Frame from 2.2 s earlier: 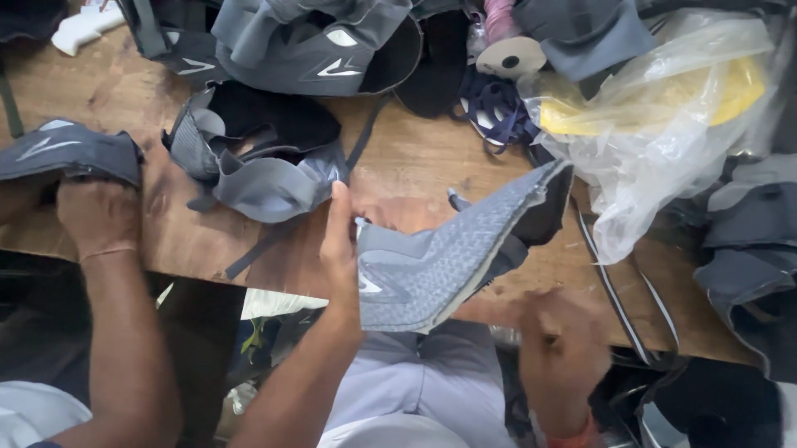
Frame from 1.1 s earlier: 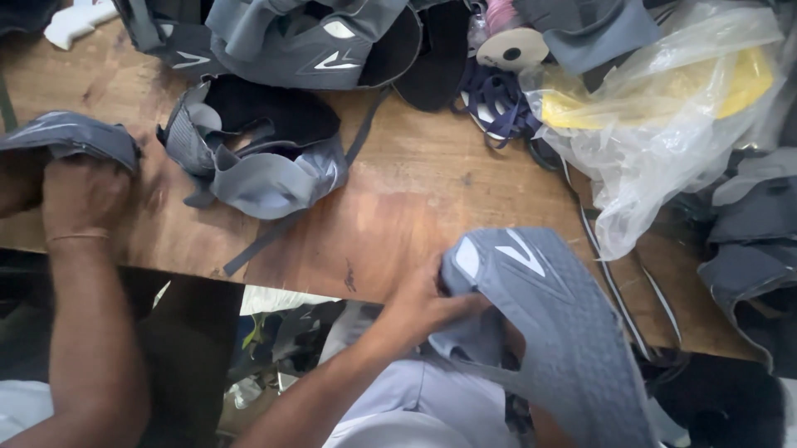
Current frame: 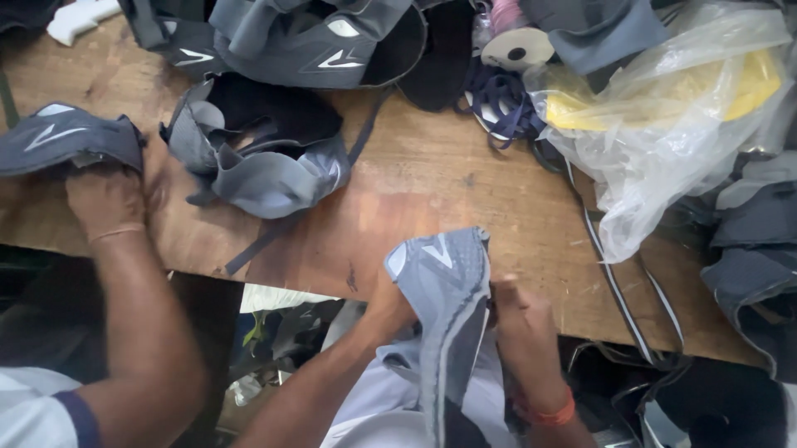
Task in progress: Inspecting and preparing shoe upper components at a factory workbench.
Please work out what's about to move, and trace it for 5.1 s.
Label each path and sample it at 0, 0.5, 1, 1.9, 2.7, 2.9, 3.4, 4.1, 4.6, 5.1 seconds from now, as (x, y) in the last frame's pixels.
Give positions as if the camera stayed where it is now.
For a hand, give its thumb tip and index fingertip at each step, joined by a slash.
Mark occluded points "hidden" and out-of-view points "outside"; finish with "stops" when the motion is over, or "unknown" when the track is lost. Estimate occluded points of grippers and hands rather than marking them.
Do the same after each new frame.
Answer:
grey shoe upper with white logo: (445, 317) (449, 311) (444, 279) (563, 274) hidden hidden hidden hidden hidden hidden
grey shoe upper with white logo: (598, 27) (598, 27) (598, 27) (598, 27) (598, 27) (598, 27) outside (524, 301) (496, 255) (425, 175)
left hand: (449, 274)/(444, 262) (450, 266)/(451, 259) (433, 262)/(441, 250) (505, 345)/(505, 264) (679, 383)/(724, 367) (637, 114)/(664, 93) (652, 9)/outside (471, 300)/(493, 258) (453, 293)/(472, 253) (433, 232)/(446, 186)
right hand: (496, 290)/(484, 303) (497, 293)/(489, 272) (480, 349)/(475, 326) (687, 285)/(604, 286) (476, 270)/(482, 273) (503, 277)/(507, 277) (502, 286)/(508, 288) (531, 352)/(586, 277) (563, 359)/(585, 317) (490, 300)/(488, 281)

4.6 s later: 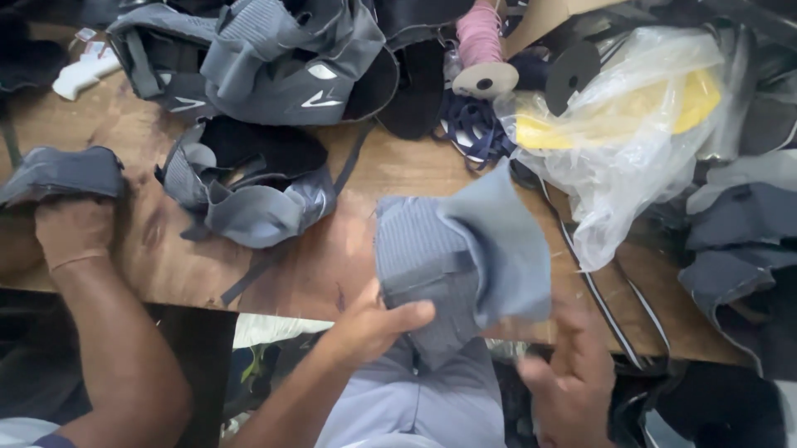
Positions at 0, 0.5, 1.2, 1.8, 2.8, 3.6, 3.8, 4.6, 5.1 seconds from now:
grey shoe upper with white logo: (458, 261) (398, 195) (453, 191) (457, 214) (443, 193) (452, 209) (462, 214) (454, 222) (445, 186)
left hand: (422, 298)/(441, 262) (410, 247)/(419, 204) (437, 230)/(439, 220) (434, 267)/(438, 248) (448, 268)/(444, 252) (439, 255)/(444, 235) (445, 257)/(450, 241) (455, 258)/(455, 237) (439, 222)/(443, 221)
right hand: (520, 350)/(538, 312) (458, 303)/(453, 285) (458, 234)/(463, 226) (458, 238)/(467, 238) (450, 242)/(451, 240) (474, 237)/(479, 229) (465, 236)/(462, 232) (463, 247)/(462, 237) (464, 258)/(451, 236)

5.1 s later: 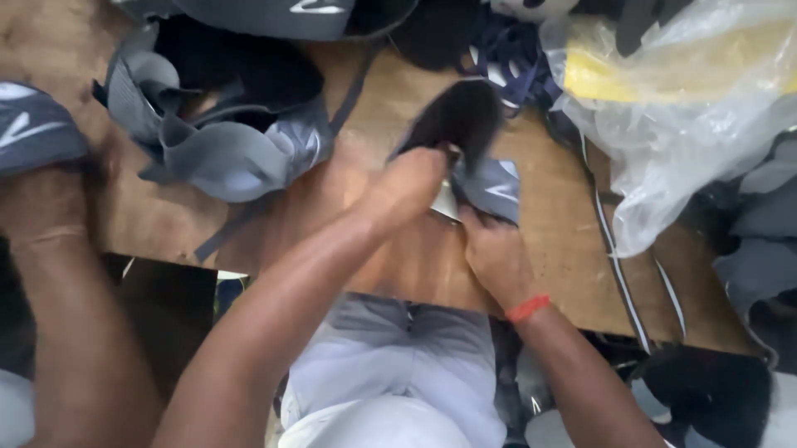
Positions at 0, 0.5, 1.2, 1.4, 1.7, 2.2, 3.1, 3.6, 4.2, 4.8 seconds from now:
grey shoe upper with white logo: (463, 149) (454, 182) (460, 180) (474, 177) (459, 194) (473, 184) (471, 203) (475, 204) (480, 197) (404, 187)
left hand: (448, 189)/(452, 187) (427, 233)/(439, 225) (453, 205)/(457, 195) (452, 209)/(456, 202) (445, 222)/(454, 200) (441, 233)/(447, 223) (430, 268)/(436, 259) (434, 265)/(438, 257) (463, 256)/(450, 240) (419, 191)/(429, 174)
right hand: (473, 234)/(461, 207) (457, 221)/(453, 183) (475, 232)/(467, 207) (466, 229)/(467, 216) (462, 241)/(460, 216) (467, 238)/(461, 212) (451, 239)/(464, 213) (479, 246)/(481, 215) (430, 239)/(439, 217) (440, 214)/(445, 202)

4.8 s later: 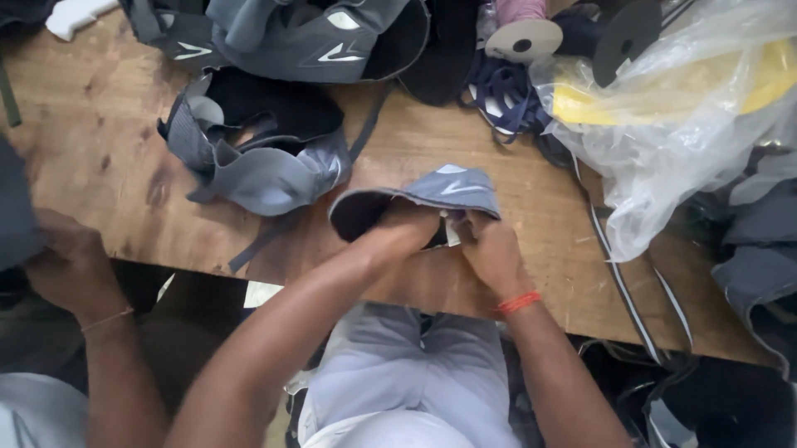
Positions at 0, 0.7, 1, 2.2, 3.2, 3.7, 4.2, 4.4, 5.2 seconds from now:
grey shoe upper with white logo: (423, 202) (431, 208) (431, 213) (421, 220) (453, 207) (461, 203) (466, 212) (465, 226) (456, 216)
left hand: (437, 205)/(446, 190) (419, 233)/(422, 221) (423, 232)/(427, 214) (434, 226)/(441, 206) (471, 208)/(482, 187) (486, 207)/(499, 185) (468, 223)/(481, 197) (471, 230)/(479, 200) (445, 231)/(456, 206)
right hand: (458, 224)/(462, 213) (448, 221)/(453, 214) (456, 223)/(457, 212) (455, 244)/(457, 233) (486, 236)/(485, 222) (497, 243)/(500, 230) (491, 251)/(488, 236) (485, 261)/(484, 241) (447, 286)/(460, 237)

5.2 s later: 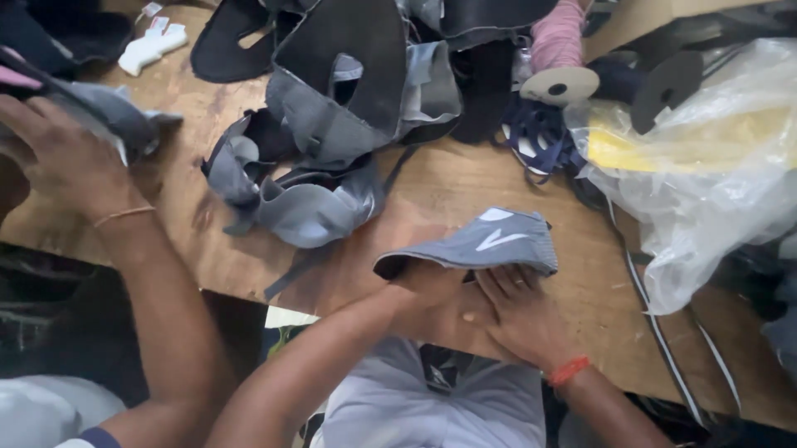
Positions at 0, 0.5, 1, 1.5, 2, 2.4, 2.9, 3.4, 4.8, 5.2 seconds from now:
grey shoe upper with white logo: (476, 246) (498, 253) (493, 255) (470, 237) (471, 239) (522, 235) (522, 248) (527, 251) (535, 258) (541, 253)
left hand: (465, 261)/(476, 236) (480, 286)/(486, 269) (471, 298)/(482, 284) (477, 309)/(483, 287) (478, 268)/(477, 232) (476, 250)/(481, 239) (484, 245)/(495, 232) (479, 263)/(485, 243) (479, 287)/(483, 274) (467, 305)/(459, 307)
right hand: (464, 318)/(479, 268) (503, 278)/(507, 265) (487, 278)/(476, 251) (504, 282)/(513, 259) (482, 296)/(486, 286) (501, 263)/(494, 240) (514, 271)/(505, 251) (496, 253)/(509, 226) (524, 271)/(515, 246) (526, 282)/(513, 258)

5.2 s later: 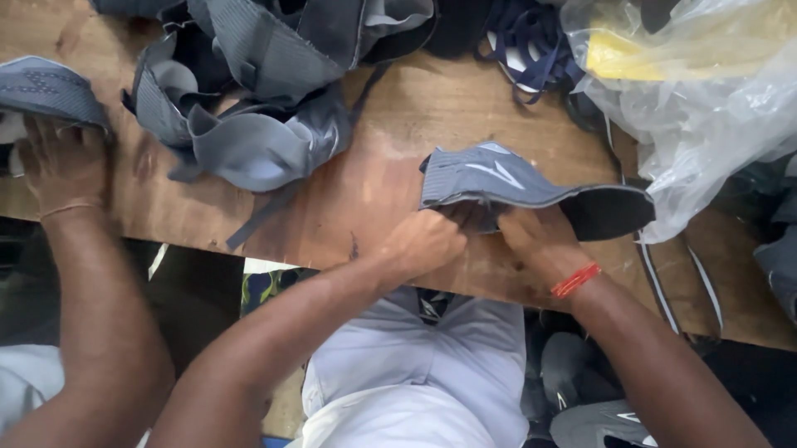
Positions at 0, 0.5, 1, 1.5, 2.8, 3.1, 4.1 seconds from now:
grey shoe upper with white logo: (523, 189) (509, 198) (522, 194) (511, 203) (525, 191) (494, 188) (520, 157)
left hand: (450, 248)/(442, 250) (480, 252)/(478, 207) (478, 294)/(488, 229) (487, 293)/(486, 252) (474, 283)/(473, 229) (474, 287)/(465, 252) (492, 231)/(482, 173)
right hand: (508, 219)/(494, 196) (493, 248)/(483, 230) (504, 210)/(497, 191) (483, 225)/(464, 203) (494, 211)/(476, 192) (442, 221)/(431, 196) (529, 197)/(536, 177)

